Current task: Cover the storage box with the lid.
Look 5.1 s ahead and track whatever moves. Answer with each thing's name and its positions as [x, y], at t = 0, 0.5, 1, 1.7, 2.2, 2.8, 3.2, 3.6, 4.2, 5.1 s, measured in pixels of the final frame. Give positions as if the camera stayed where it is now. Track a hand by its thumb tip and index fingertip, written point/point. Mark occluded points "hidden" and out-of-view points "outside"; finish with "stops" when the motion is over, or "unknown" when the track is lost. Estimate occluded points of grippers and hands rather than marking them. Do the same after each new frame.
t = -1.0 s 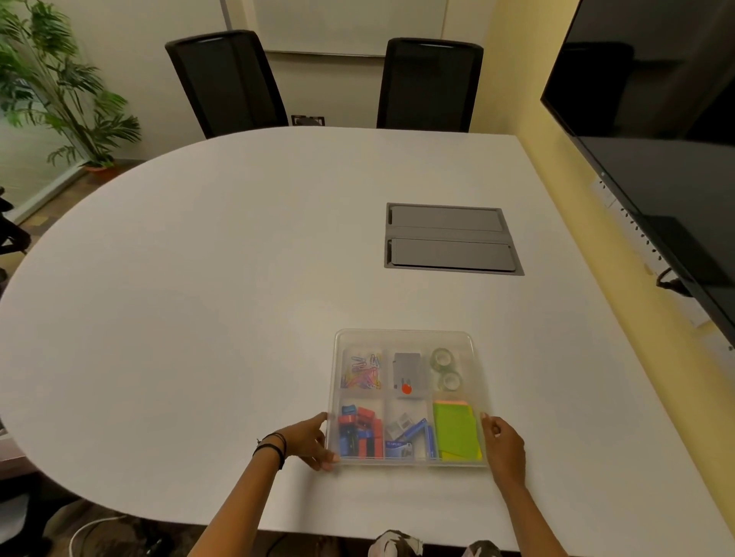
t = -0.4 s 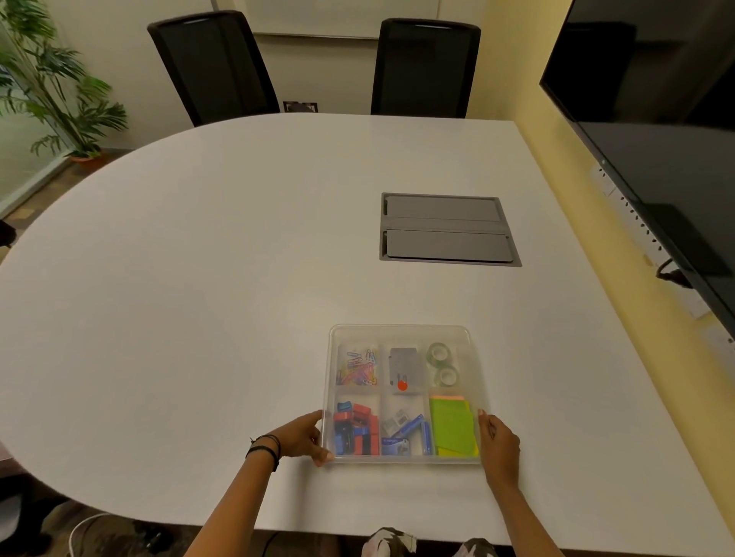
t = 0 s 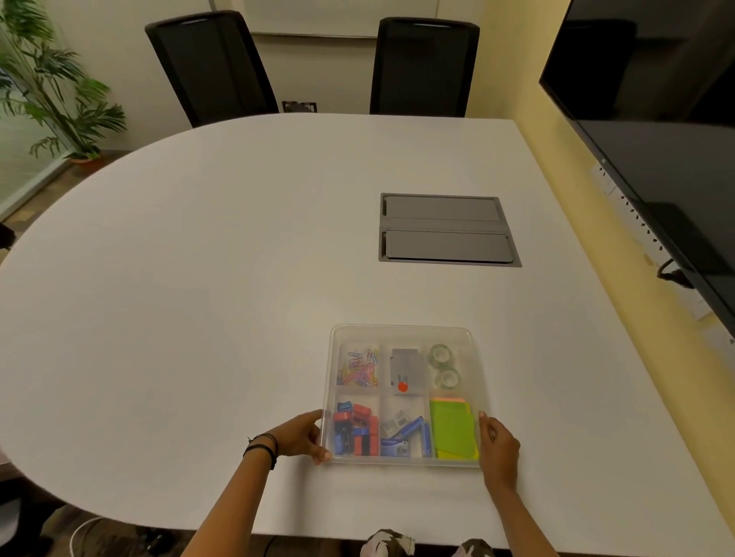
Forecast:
left hand: [331, 457]/[339, 418] [330, 451]/[337, 421] [329, 453]/[336, 428] [330, 452]/[336, 426] [351, 392]/[329, 357] [356, 386]/[337, 356] [358, 386]/[339, 356] [369, 368]/[360, 342] [374, 361]/[369, 340] [359, 339]/[356, 316]
right hand: [483, 418]/[482, 441] [484, 418]/[479, 441] [479, 393]/[477, 394] [479, 395]/[478, 392] [479, 399]/[484, 383] [460, 399]/[467, 373] [462, 398]/[465, 371] [456, 390]/[452, 368] [447, 381]/[446, 357] [444, 351]/[444, 329]

